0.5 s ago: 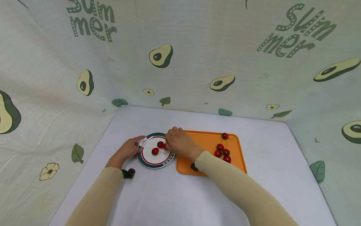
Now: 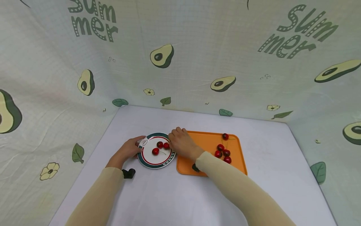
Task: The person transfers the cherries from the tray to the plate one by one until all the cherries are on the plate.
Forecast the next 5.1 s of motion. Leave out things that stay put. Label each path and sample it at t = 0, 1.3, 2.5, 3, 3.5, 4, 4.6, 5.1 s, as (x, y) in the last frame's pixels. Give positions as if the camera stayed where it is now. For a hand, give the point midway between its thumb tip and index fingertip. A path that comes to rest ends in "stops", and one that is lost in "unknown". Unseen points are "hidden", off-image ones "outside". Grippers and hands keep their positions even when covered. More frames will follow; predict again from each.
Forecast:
right hand: (171, 142) (176, 146) (230, 144) (233, 146) (230, 151) (234, 152) (236, 155) (236, 152)

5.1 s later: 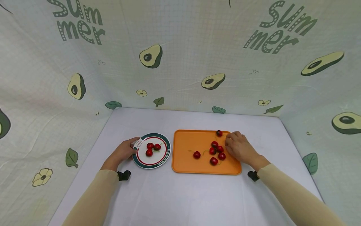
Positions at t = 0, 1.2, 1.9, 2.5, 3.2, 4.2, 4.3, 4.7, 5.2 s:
red cherry: (220, 149) (217, 145) (208, 141) (197, 140) (186, 142) (167, 140) (164, 141) (157, 140) (151, 141)
right hand: (229, 148) (221, 144) (213, 139) (201, 139) (189, 140) (167, 138) (164, 138) (158, 137) (151, 138)

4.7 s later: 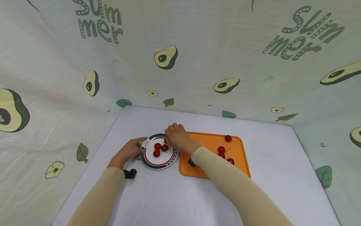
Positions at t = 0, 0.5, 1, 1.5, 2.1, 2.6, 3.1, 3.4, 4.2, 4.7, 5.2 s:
right hand: (167, 138) (160, 139) (165, 140) (165, 140) (174, 141) (197, 144) (227, 148) (238, 146) (239, 142) (238, 142) (241, 144)

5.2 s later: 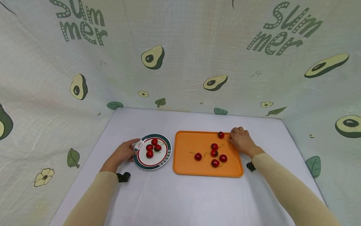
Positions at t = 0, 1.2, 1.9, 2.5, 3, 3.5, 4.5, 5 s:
red cherry: (214, 146) (214, 146) (216, 143) (218, 142) (218, 142) (214, 140) (202, 138) (198, 137)
right hand: (233, 140) (223, 147) (223, 149) (226, 145) (224, 142) (221, 141) (207, 138) (202, 137)

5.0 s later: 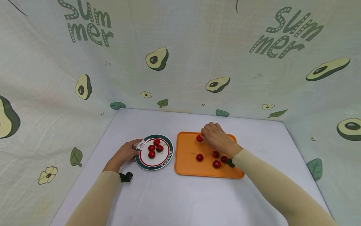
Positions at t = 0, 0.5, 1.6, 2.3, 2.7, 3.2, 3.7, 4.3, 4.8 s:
red cherry: (200, 138) (194, 138) (174, 142) (163, 147) (156, 146) stops
right hand: (204, 138) (198, 136) (176, 141) (164, 145) (158, 145) (162, 144) (165, 145) (181, 146) (198, 147)

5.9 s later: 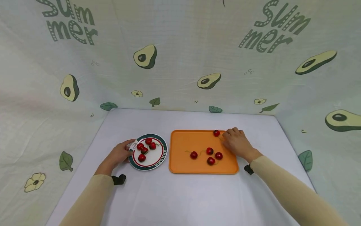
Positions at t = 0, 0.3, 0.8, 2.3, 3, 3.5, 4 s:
dark red cherry: (216, 133) (216, 133) (216, 133) (214, 137) (214, 137) (208, 137) (199, 136)
right hand: (226, 141) (225, 141) (225, 142) (224, 139) (220, 138) (212, 137) (203, 136)

